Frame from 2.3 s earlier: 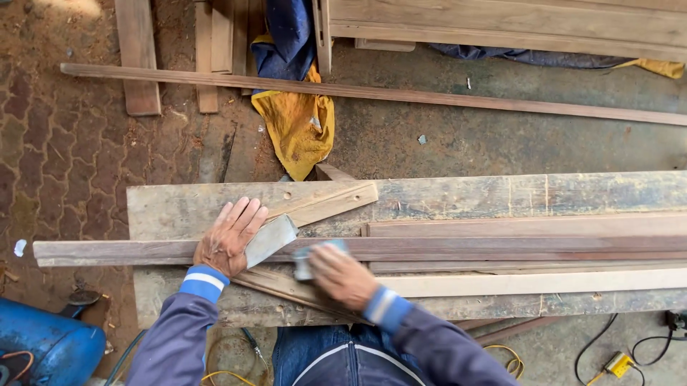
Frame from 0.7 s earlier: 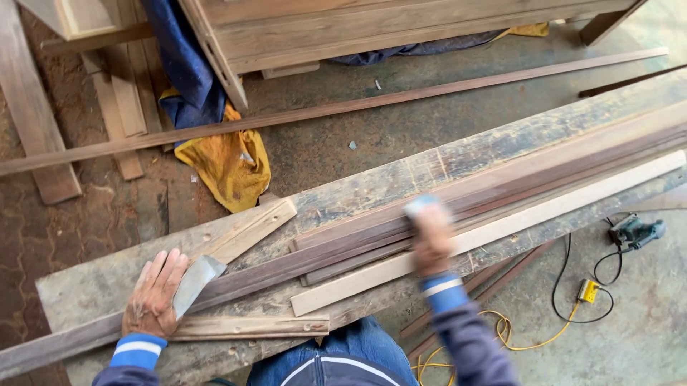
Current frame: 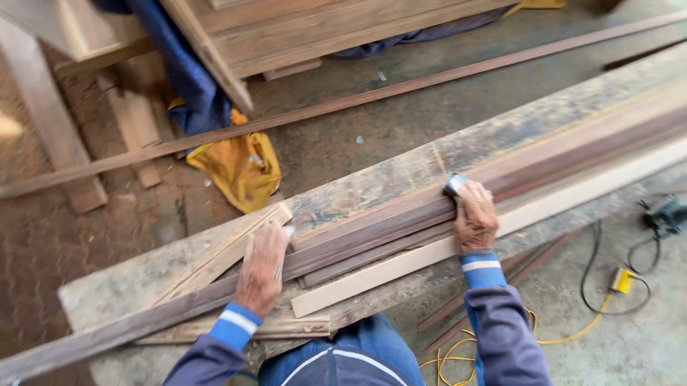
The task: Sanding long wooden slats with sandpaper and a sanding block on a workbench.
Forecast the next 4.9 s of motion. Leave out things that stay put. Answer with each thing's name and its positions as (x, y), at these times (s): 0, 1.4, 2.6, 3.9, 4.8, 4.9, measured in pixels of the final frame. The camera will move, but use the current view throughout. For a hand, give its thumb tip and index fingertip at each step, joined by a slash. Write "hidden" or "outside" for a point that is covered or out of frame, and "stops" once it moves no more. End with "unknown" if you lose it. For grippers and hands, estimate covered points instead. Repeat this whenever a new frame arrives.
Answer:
grey sandpaper sheet: (281, 240) (419, 217) (374, 238) (367, 241) (355, 246) (338, 252)
left hand: (272, 259)/(281, 232) (406, 242)/(438, 216) (366, 259)/(391, 236) (371, 256)/(402, 232) (353, 272)/(365, 244) (329, 274)/(350, 250)

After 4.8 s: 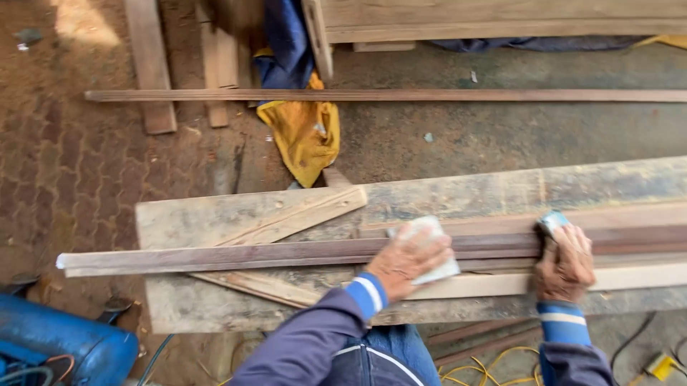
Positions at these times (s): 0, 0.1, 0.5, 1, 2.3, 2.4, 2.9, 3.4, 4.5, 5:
grey sandpaper sheet: (425, 250) (405, 251) (181, 254) (169, 252) (316, 253) (241, 258) (284, 255) (256, 262) (88, 225) (86, 225)
blue sanding block: (553, 226) (554, 225) (467, 235) (300, 248) (434, 225) (436, 224) (439, 222) (436, 222) (188, 245) (254, 245)
left hand: (415, 276)/(438, 253) (388, 269)/(420, 253) (206, 273)/(199, 242) (189, 274)/(185, 244) (301, 264)/(334, 251) (232, 270)/(265, 256) (266, 273)/(293, 254) (260, 282)/(263, 257) (119, 234)/(94, 210) (120, 236)/(98, 211)
right hand: (553, 238)/(554, 229) (554, 239)/(555, 231) (465, 248)/(459, 237) (310, 260)/(296, 246) (436, 239)/(434, 226) (437, 238)/(435, 225) (443, 239)/(439, 229) (436, 238)/(434, 231) (201, 258)/(172, 249) (261, 257)/(238, 249)

